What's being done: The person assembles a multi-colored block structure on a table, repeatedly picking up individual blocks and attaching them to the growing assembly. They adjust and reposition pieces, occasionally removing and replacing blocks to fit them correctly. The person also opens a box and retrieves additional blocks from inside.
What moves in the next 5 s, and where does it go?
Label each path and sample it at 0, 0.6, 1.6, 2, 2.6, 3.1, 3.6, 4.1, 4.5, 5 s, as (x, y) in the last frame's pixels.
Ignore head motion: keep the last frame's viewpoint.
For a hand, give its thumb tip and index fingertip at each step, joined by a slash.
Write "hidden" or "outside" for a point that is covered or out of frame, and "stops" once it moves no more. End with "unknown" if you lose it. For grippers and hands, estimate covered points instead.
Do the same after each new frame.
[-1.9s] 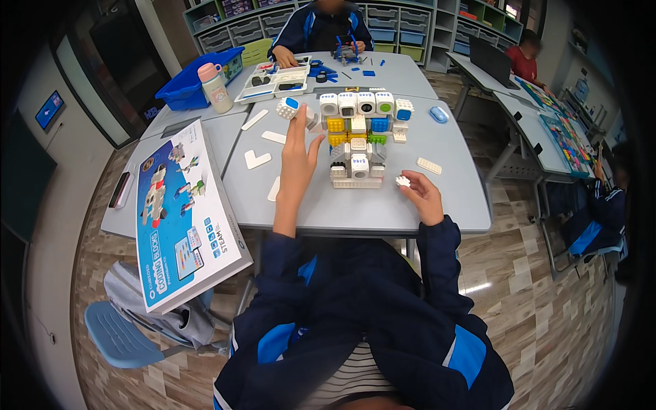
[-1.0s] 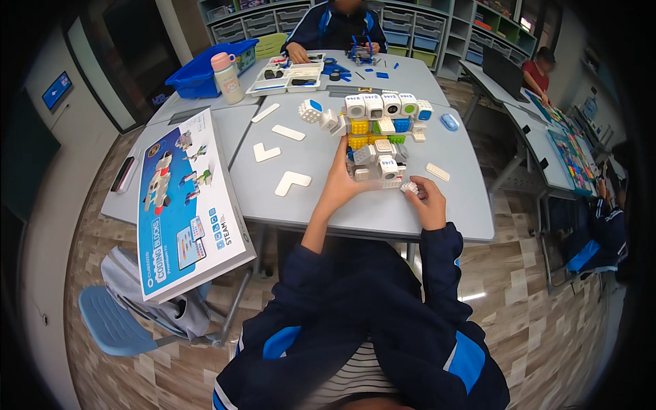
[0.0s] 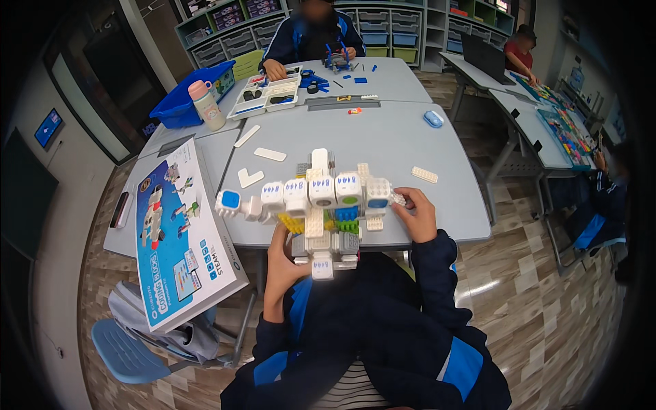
multi-colored block robot assembly: (321, 217) (348, 176) (342, 162) (342, 163) (347, 161) (347, 161) (347, 161) (347, 161) (347, 161) (341, 162)
small white studded block: (398, 199) (397, 200) (396, 195) (384, 200) stops
flat white rectangular plate: (424, 174) (424, 174) (402, 246) (392, 272) (390, 282) (392, 282) (384, 275) (373, 268) (416, 219) (405, 138)
white cube module with blue face: (230, 202) (261, 165) (260, 149) stops
left hand: (321, 260)/(298, 219) (343, 221)/(316, 186) (338, 201)/(315, 169) (339, 201)/(315, 170) (341, 201)/(306, 170) (395, 290)/(398, 276) (395, 287)/(399, 272) (370, 269)/(373, 264) (326, 235)/(321, 221) (313, 163)/(295, 144)
right hand: (395, 205)/(398, 191) (397, 204)/(400, 189) (440, 164)/(431, 169) (348, 284)/(349, 276) (388, 253)/(385, 252) (403, 249)/(400, 250) (402, 249)/(399, 251) (380, 266)/(376, 273) (409, 224)/(406, 220) (410, 129)/(397, 124)

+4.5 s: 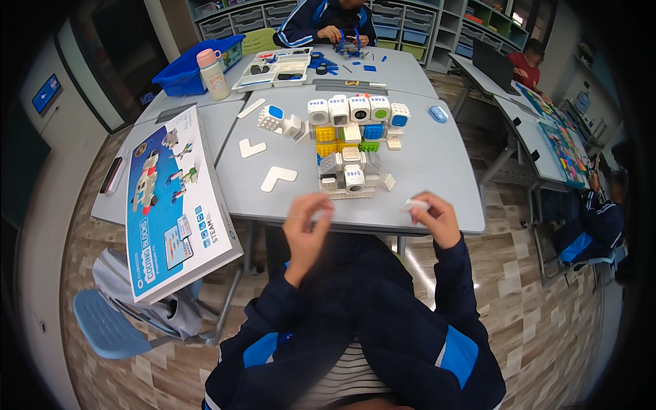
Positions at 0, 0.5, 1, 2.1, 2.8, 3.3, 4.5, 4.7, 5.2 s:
flat white rectangular plate: (417, 204) (413, 125) (406, 127) (407, 123) (418, 123) (421, 114) (410, 108) stops
left hand: (328, 210)/(324, 195) (321, 138)/(304, 118) (320, 137)/(321, 125) stops
right hand: (410, 208)/(407, 205) (420, 118)/(407, 111) (412, 118)/(399, 118) (412, 116)/(400, 107) (428, 117)/(415, 112) (430, 121)/(422, 112) (410, 123)/(410, 113) stops

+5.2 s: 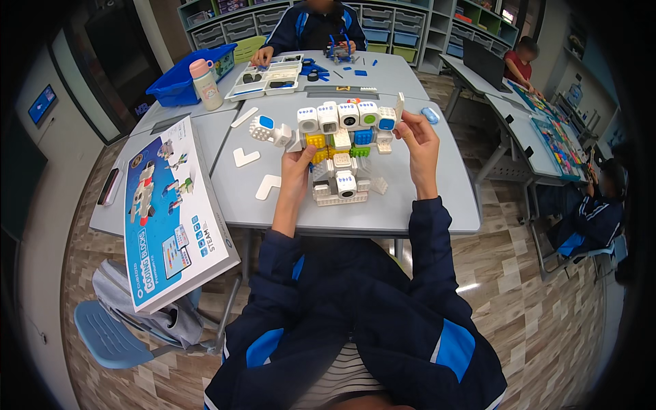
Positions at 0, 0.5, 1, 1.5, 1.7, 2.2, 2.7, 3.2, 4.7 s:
small white studded block: (379, 184) (379, 184) (379, 184) (379, 184) (378, 186) (397, 184) (423, 130) (413, 128) (410, 134)
right hand: (398, 123)/(397, 112) (376, 130)/(397, 115) (378, 125)/(397, 116) (383, 166)/(399, 150) (373, 192)/(382, 177) (399, 178)/(398, 173) (425, 124)/(409, 108) (395, 121)/(393, 109) (387, 126)/(396, 124)

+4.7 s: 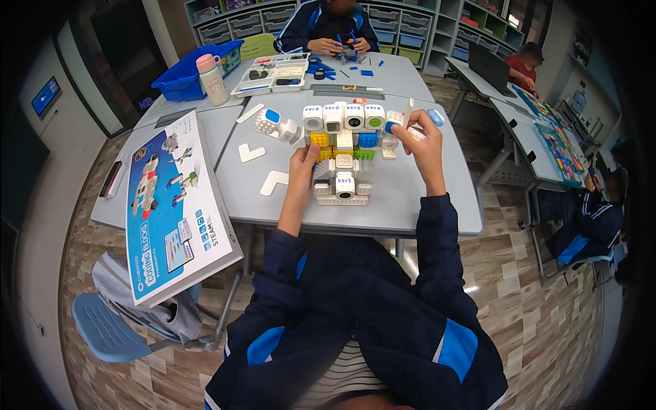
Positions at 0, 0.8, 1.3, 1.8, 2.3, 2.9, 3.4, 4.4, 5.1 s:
small white studded block: (415, 134) (413, 135) (417, 139) (414, 162) (416, 181) (411, 174) (411, 172) (383, 166) (378, 164)
right hand: (392, 126)/(401, 124) (389, 126)/(404, 127) (393, 130)/(403, 127) (419, 143)/(415, 138) (420, 180)/(415, 161) (410, 177)/(411, 163) (414, 174)/(411, 160) (379, 176)/(388, 159) (376, 175)/(382, 157)

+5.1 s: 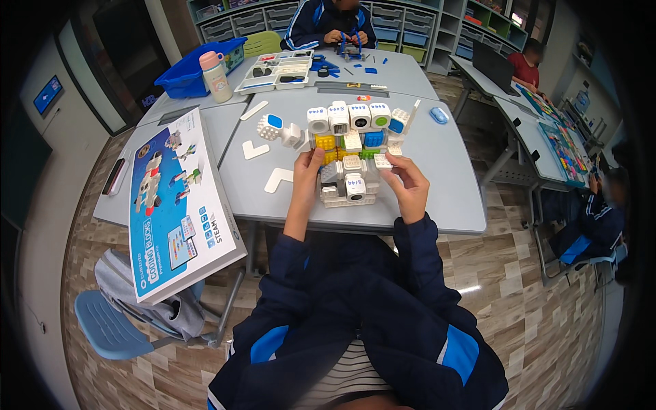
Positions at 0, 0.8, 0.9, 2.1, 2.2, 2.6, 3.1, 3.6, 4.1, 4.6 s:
left hand: (317, 148)/(326, 144) (314, 148)/(325, 145) (314, 148)/(325, 145) (312, 148)/(324, 145) (312, 148)/(324, 145) (311, 148)/(324, 146) (296, 147)/(302, 137) (286, 139)/(282, 124) (302, 140)/(299, 127) (305, 141)/(300, 129)
right hand: (381, 173)/(386, 155) (381, 179)/(382, 161) (381, 179)/(382, 162) (377, 182)/(380, 161) (376, 184)/(379, 161) (374, 182)/(379, 163) (381, 186)/(385, 158) (381, 186)/(388, 157) (401, 172)/(415, 148) (376, 148)/(374, 132)

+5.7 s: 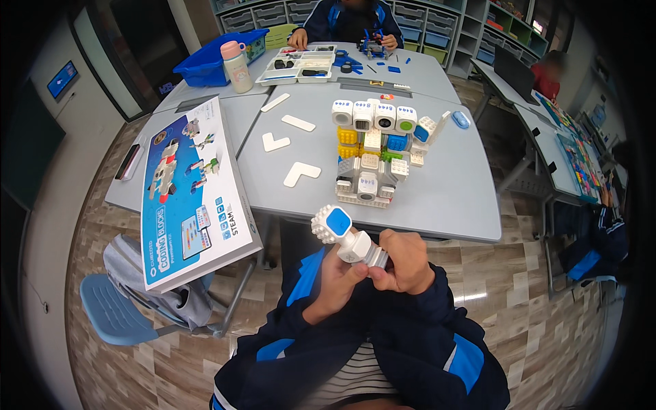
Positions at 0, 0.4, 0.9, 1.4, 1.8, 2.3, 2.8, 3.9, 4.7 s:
white cube module with blue face: (333, 223) (339, 209) (281, 200) (314, 212) (325, 216) (298, 175) (301, 180) (298, 176) (296, 170)
small gray studded plate: (380, 259) (382, 266) (390, 214) (375, 242) (382, 245) (374, 246) (377, 242) (384, 241) (328, 186)
white and gray connector block: (371, 254) (365, 255) (327, 200) (359, 230) (365, 241) (351, 243) (354, 235) (365, 237) (358, 227)
left hand: (361, 268)/(366, 238) (346, 260)/(367, 234) (321, 206)/(323, 192) (348, 231)/(347, 220) (351, 236)/(356, 229) (326, 186)/(312, 199) (329, 199)/(326, 208) (321, 184)/(311, 186) (358, 234)/(355, 212)
right hand: (356, 270)/(381, 249) (385, 262)/(377, 250) (396, 207)/(382, 206) (349, 241)/(360, 233) (354, 256)/(366, 242) (350, 249)/(359, 246) (354, 239)/(360, 237) (368, 235)/(365, 243) (363, 241)/(364, 232)

